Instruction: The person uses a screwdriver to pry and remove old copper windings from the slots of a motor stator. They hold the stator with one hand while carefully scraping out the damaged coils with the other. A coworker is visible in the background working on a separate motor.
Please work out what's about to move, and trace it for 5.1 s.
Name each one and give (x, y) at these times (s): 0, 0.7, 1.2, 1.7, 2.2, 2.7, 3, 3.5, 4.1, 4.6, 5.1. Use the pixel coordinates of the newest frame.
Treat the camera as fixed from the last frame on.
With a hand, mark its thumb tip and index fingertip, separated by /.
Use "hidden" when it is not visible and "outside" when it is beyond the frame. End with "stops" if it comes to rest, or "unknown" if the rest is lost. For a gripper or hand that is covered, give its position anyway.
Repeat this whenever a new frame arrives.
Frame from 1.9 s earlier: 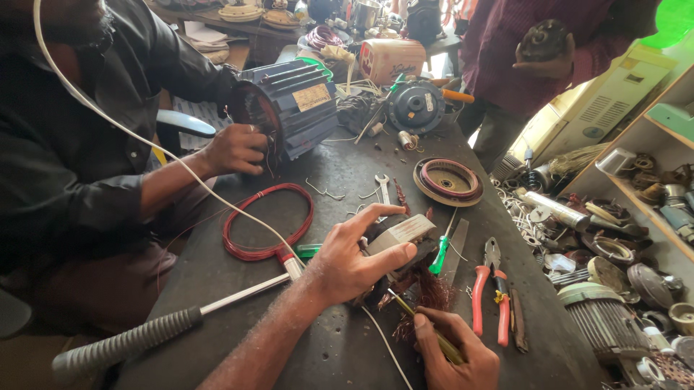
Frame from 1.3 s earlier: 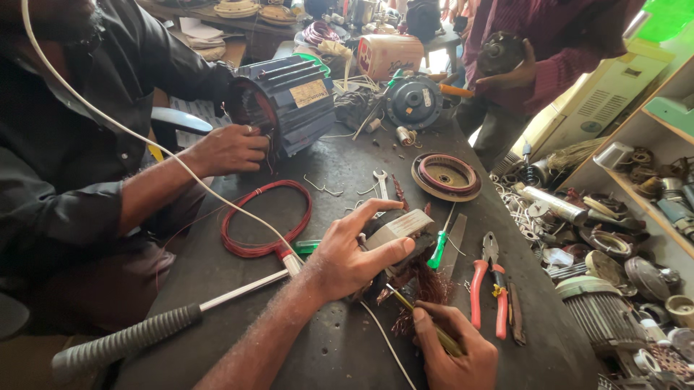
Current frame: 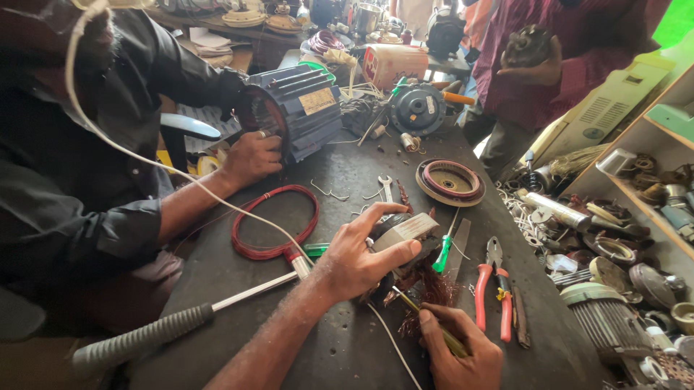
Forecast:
motor stator with copper windings: (406, 245) (408, 248) (406, 240) (406, 241) (400, 244) (397, 243) (396, 242) (397, 241) (393, 238) (392, 232) (394, 240)
yellow-handled screwdriver: (436, 326) (439, 327) (433, 316) (427, 315) (426, 314) (438, 304) (424, 307) (442, 302) (442, 295) (465, 285) (455, 217)
left hand: (413, 248)/(405, 210) (416, 247)/(405, 212) (414, 244)/(404, 210) (415, 245)/(405, 209) (404, 231)/(396, 207) (398, 220)/(394, 207) (397, 219)/(393, 206) (397, 215)/(390, 202) (395, 215)/(387, 199) (389, 209)/(386, 198) (390, 211)/(388, 201)
right hand: (425, 314)/(428, 305) (432, 313)/(436, 302) (427, 307)/(435, 297) (419, 308)/(427, 297) (413, 306)/(419, 293) (426, 294)/(424, 290) (409, 301)/(416, 290) (433, 291)/(426, 290) (437, 285)/(429, 284) (460, 290)/(463, 280) outside

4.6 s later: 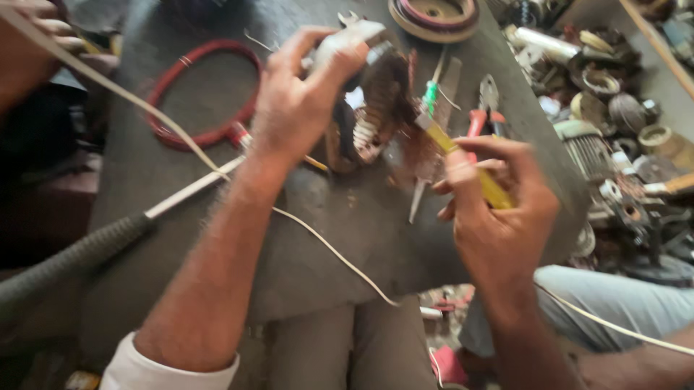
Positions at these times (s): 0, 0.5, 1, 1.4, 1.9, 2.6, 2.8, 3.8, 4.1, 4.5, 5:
motor stator with copper windings: (364, 92) (369, 103) (395, 114) (391, 113) (395, 114) (394, 113) (396, 117) (392, 123) (395, 123) (395, 124) (402, 128)
yellow-handled screwdriver: (455, 154) (443, 74) stops
white cable with charger plug: (331, 247) (331, 247) (331, 247) (346, 251) (330, 365) (338, 374) outside (352, 332) (351, 327) (349, 323) (353, 319)
left hand: (356, 54)/(351, 42) (357, 57)/(355, 47) (406, 93)/(381, 65) (402, 95)/(369, 51) (401, 94)/(372, 51) (400, 97)/(369, 54) (403, 100)/(370, 56) (401, 95)/(370, 57) (405, 96)/(376, 61) (406, 100)/(375, 63) (412, 99)/(387, 67)
right hand: (458, 153)/(462, 141) (393, 371)/(392, 350) (433, 322)/(451, 299) (425, 316)/(431, 292) (422, 381)/(427, 336) outside/(437, 383) (430, 360)/(439, 323) (451, 287)/(459, 272) (455, 285)/(465, 271) stops

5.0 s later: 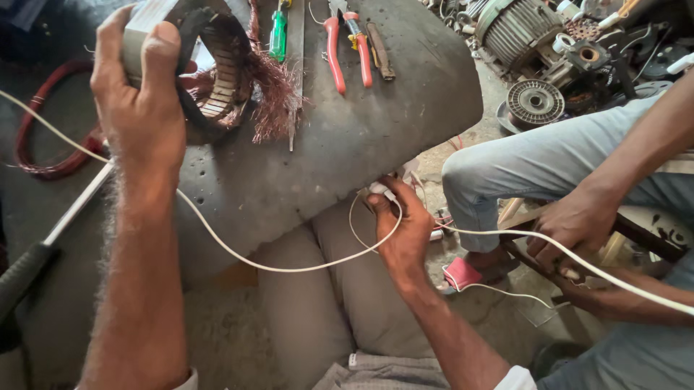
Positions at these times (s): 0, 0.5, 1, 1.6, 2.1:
motor stator with copper windings: (197, 65) (198, 64) (192, 64) (197, 61) (164, 43)
white cable with charger plug: (282, 270) (274, 301) (285, 294) (290, 295) (288, 290)
left hand: (164, 27)/(143, 5) (168, 28)/(138, 7) (161, 26)/(139, 2) (162, 28)/(137, 3) (132, 11)/outside
right hand: (373, 195)/(381, 178) (367, 197)/(379, 187) (372, 201)/(378, 184) (370, 194)/(380, 181) (376, 247)/(383, 225)

